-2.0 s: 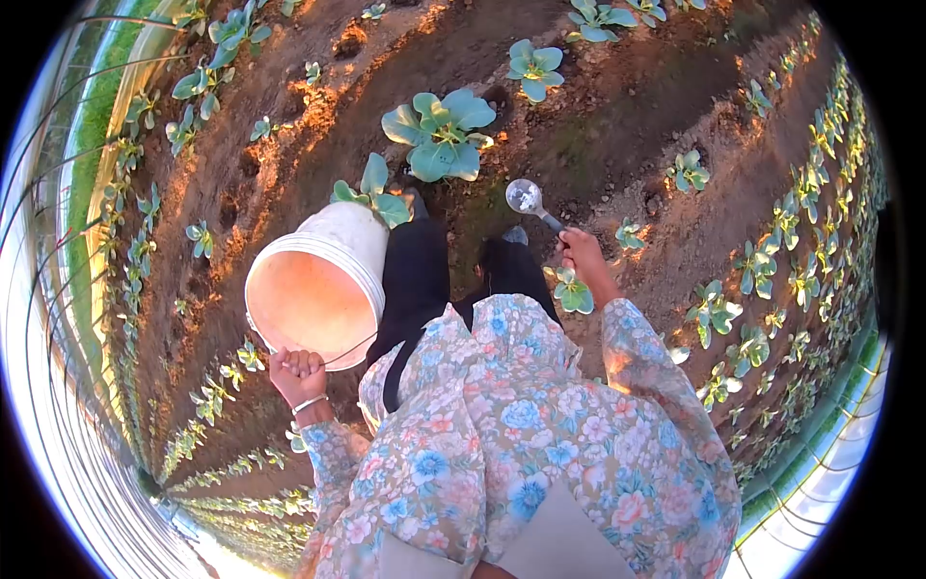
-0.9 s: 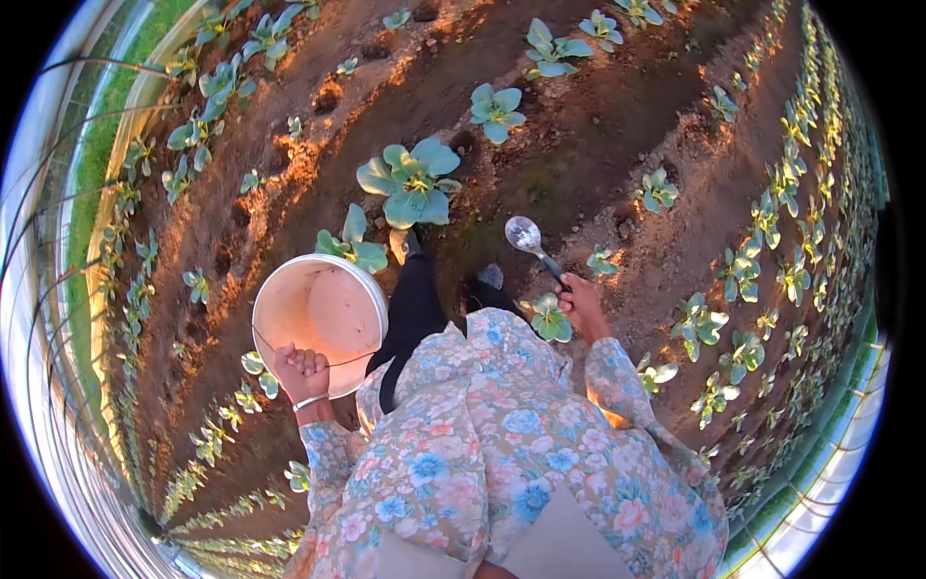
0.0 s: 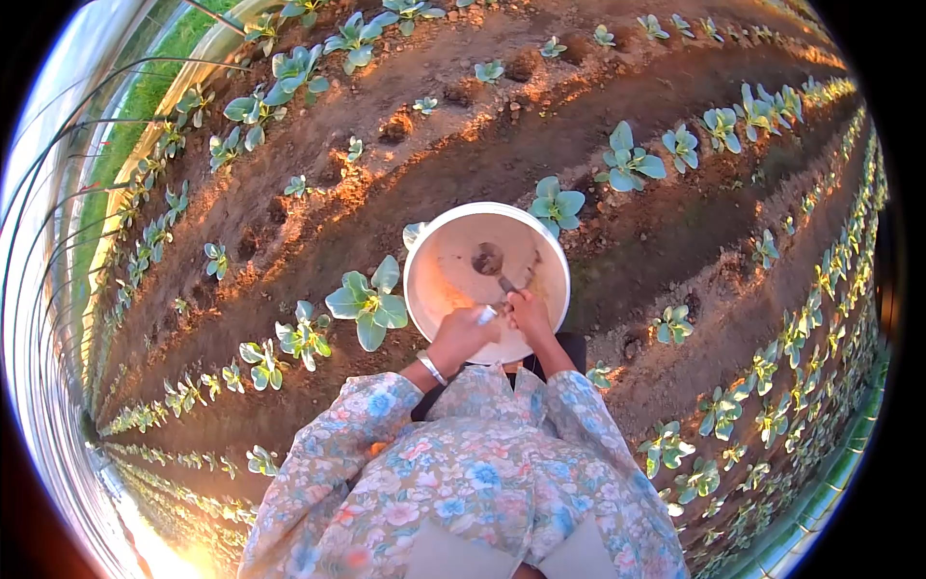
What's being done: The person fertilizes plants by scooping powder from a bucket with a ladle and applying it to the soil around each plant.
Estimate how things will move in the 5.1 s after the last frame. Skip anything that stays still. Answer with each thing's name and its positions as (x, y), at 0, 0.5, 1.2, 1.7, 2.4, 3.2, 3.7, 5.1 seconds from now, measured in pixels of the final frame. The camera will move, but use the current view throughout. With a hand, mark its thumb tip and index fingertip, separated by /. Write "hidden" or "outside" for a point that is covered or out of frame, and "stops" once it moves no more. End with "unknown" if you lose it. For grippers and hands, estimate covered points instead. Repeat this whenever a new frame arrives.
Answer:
white plastic bucket: (486, 281) (561, 299) (526, 280) (454, 299) (466, 344) (545, 279) (599, 284) (703, 213)
metal ladle with dark handle: (499, 276) (544, 274) (560, 311) (580, 284) (626, 306) (655, 308) (710, 285) (664, 230)
left hand: (500, 330)/(493, 330) (576, 346)/(563, 344) (523, 306)/(514, 305) (431, 326)/(424, 336) (432, 369)/(429, 388) (510, 294)/(504, 314) (572, 296)/(565, 315) (702, 233)/(701, 231)
right hand: (512, 294)/(508, 300) (546, 287)/(542, 290) (585, 346)/(576, 336) (601, 311)/(594, 304) (633, 321)/(629, 324) (662, 326)/(657, 329) (726, 324)/(717, 313) (676, 250)/(672, 255)

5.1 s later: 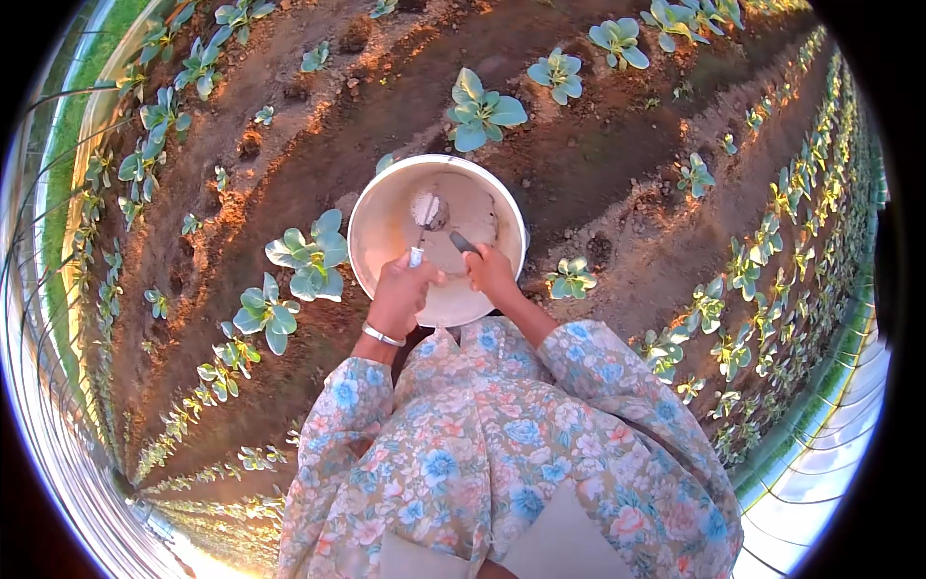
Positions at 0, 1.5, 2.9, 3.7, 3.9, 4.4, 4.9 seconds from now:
white plastic bucket: (437, 239) (392, 300) (481, 210) (522, 28) (593, 40) (678, 75) (644, 67)
metal ladle with dark handle: (450, 232) (598, 233) (640, 223) (621, 60) (581, 63) (594, 112) (607, 89)
left hand: (433, 269)/(429, 269) (344, 328)/(345, 353) (425, 218)/(418, 247) (511, 45)/(500, 47) (598, 67)/(587, 63) (701, 122)/(694, 117) (659, 92)/(654, 92)
right hand: (467, 255)/(467, 258) (607, 251)/(604, 254) (649, 247)/(647, 248) (673, 92)/(653, 88) (610, 80)/(600, 87) (598, 123)/(600, 126) (637, 113)/(624, 113)

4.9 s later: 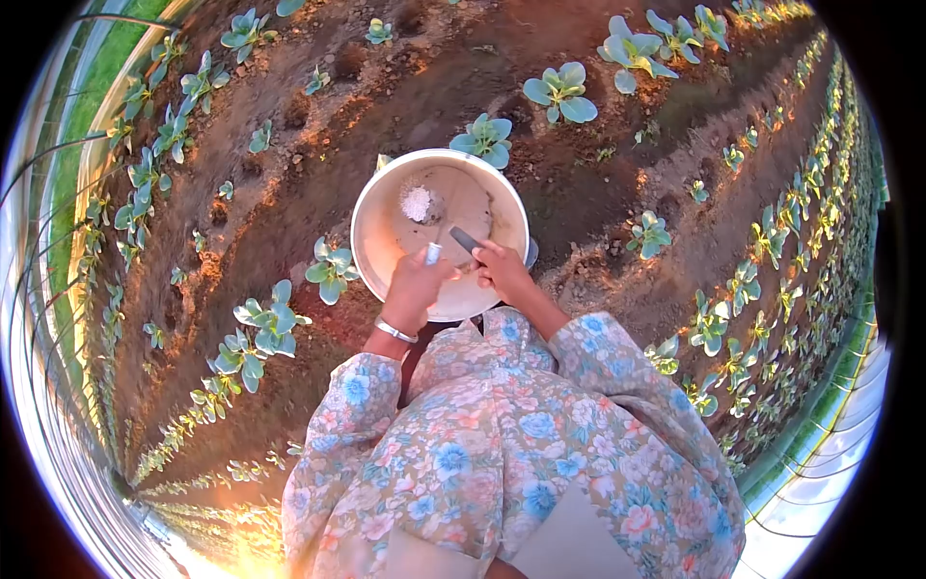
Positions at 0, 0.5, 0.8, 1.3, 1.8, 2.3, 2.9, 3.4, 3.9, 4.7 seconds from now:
white plastic bucket: (440, 234) (348, 246) (325, 275) (379, 295) (480, 237) (440, 152) (496, 198) (487, 110) (589, 99) (663, 126)
metal ladle with dark handle: (447, 226) (476, 237) (486, 203) (580, 237) (613, 219) (623, 229) (647, 270) (642, 169) (569, 141) (587, 146)
left hand: (451, 266)/(448, 265) (329, 270)/(322, 283) (306, 303)/(302, 316) (344, 322)/(343, 345) (420, 275)/(414, 303) (387, 154)/(378, 180) (430, 203)/(424, 228) (462, 116)/(453, 126) (580, 123)/(570, 119) (679, 165)/(672, 158)
right hand: (477, 252)/(469, 247) (515, 270)/(507, 259) (499, 217)/(497, 218) (589, 255)/(583, 254) (624, 239)/(616, 236) (630, 250)/(627, 250) (654, 286)/(651, 289) (664, 201)/(656, 197) (589, 157)/(583, 162) (597, 162)/(592, 166)

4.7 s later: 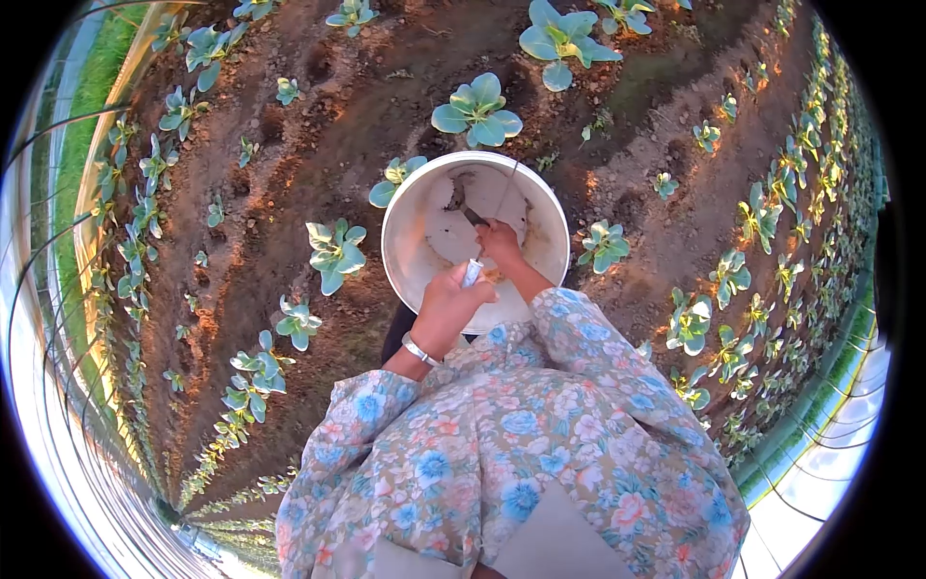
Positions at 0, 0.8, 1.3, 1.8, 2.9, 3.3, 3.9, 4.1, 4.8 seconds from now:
white plastic bucket: (475, 242) (345, 254) (337, 294) (433, 273) (508, 181) (521, 46) (637, 4) (662, 18) (599, 5)
metal ladle with dark handle: (466, 210) (475, 227) (518, 182) (624, 197) (664, 227) (656, 79) (576, 45) (585, 68) (620, 37)
left hand: (494, 293)/(480, 289) (336, 283)/(328, 295) (314, 320)/(313, 337) (373, 315)/(374, 341) (434, 180)/(428, 207) (502, 58)/(493, 67) (655, 42)/(647, 33) (687, 61)/(679, 52) (607, 24)/(598, 19)
right hand: (477, 227)/(476, 230) (513, 259)/(506, 246) (532, 195)/(526, 197) (632, 214)/(626, 214) (673, 250)/(671, 251) (696, 117)/(681, 110) (580, 58)/(584, 62) (589, 78)/(591, 83) (664, 63)/(646, 62)

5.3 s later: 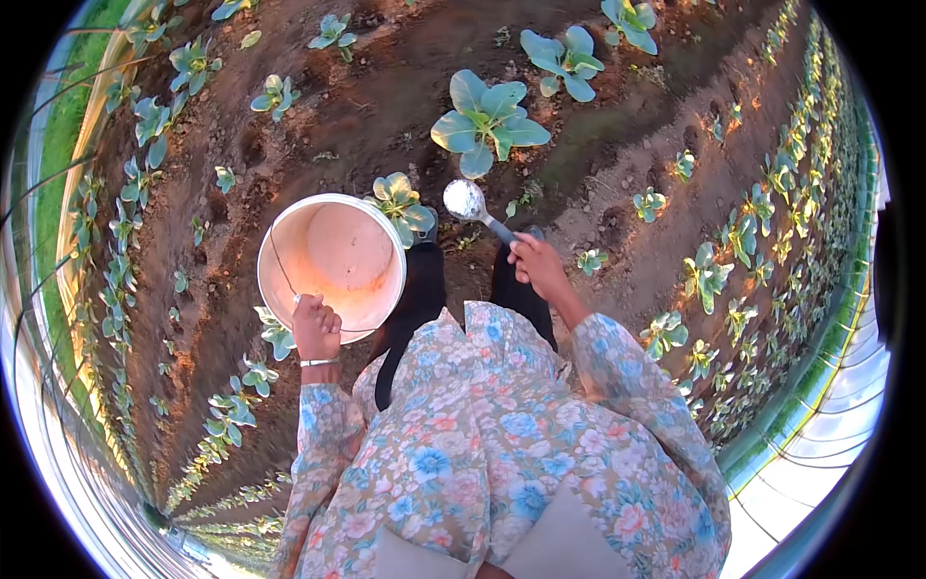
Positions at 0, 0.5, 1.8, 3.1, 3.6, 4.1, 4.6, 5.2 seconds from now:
white plastic bucket: (331, 268) (360, 310) (492, 252) (675, 104) (692, 111) (598, 106) (520, 151) (623, 154)
metal ladle with dark handle: (488, 220) (556, 224) (650, 233) (590, 115) (616, 126) (650, 126) (610, 102) (705, 159)
left hand: (316, 295)/(310, 312) (331, 330)/(330, 351) (447, 262)/(443, 293) (683, 146)/(680, 140) (707, 145)/(703, 139) (599, 134)/(592, 134) (508, 179)/(510, 190) (611, 167)/(622, 187)
right hand: (517, 243)/(509, 238) (566, 239)/(561, 240) (660, 256)/(654, 253) (589, 128)/(592, 131) (631, 144)/(626, 150) (686, 156)/(670, 149) (626, 114)/(620, 117) (711, 173)/(708, 176)

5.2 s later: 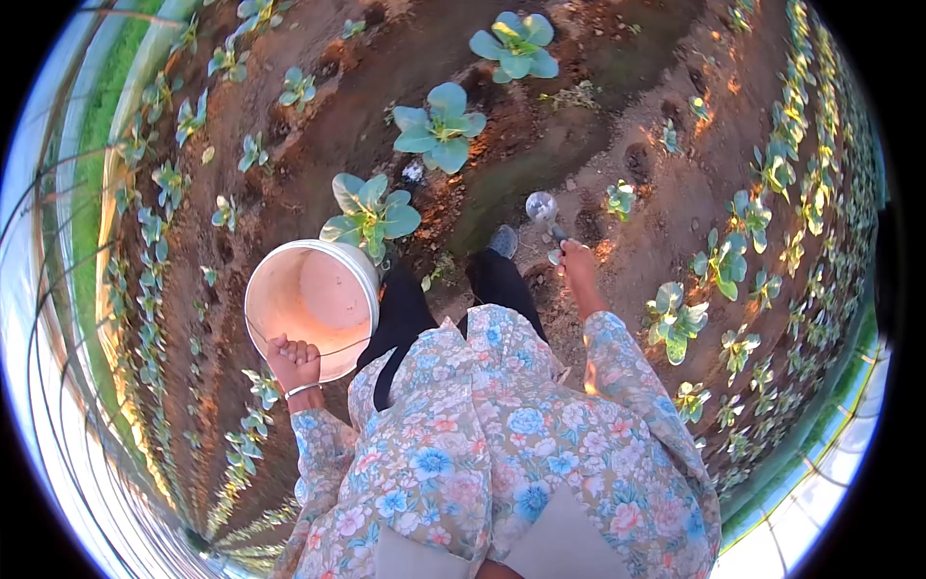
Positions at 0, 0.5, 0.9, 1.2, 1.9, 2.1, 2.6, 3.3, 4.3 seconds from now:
white plastic bucket: (313, 310) (376, 221) (321, 135) (329, 108) (584, 43) (634, 58) (653, 59) outside outside
metal ladle with dark handle: (554, 226) (578, 197) (567, 177) (597, 200) (682, 64) (645, 28) outside hidden outside
left hand: (282, 334)/(282, 352) (316, 267)/(313, 291) (279, 146)/(268, 165) (293, 104)/(280, 119) (545, 37)/(548, 47) (610, 54)/(608, 55) (631, 60)/(636, 65) (655, 65)/(666, 84) (760, 77)/(769, 107)
right hand: (564, 243)/(559, 248) (589, 217)/(586, 221) (577, 198)/(573, 200) (606, 226)/(603, 228) (715, 111)/(712, 106) (680, 74)/(657, 66) (635, 18)/(628, 27) outside outside/(619, 3)

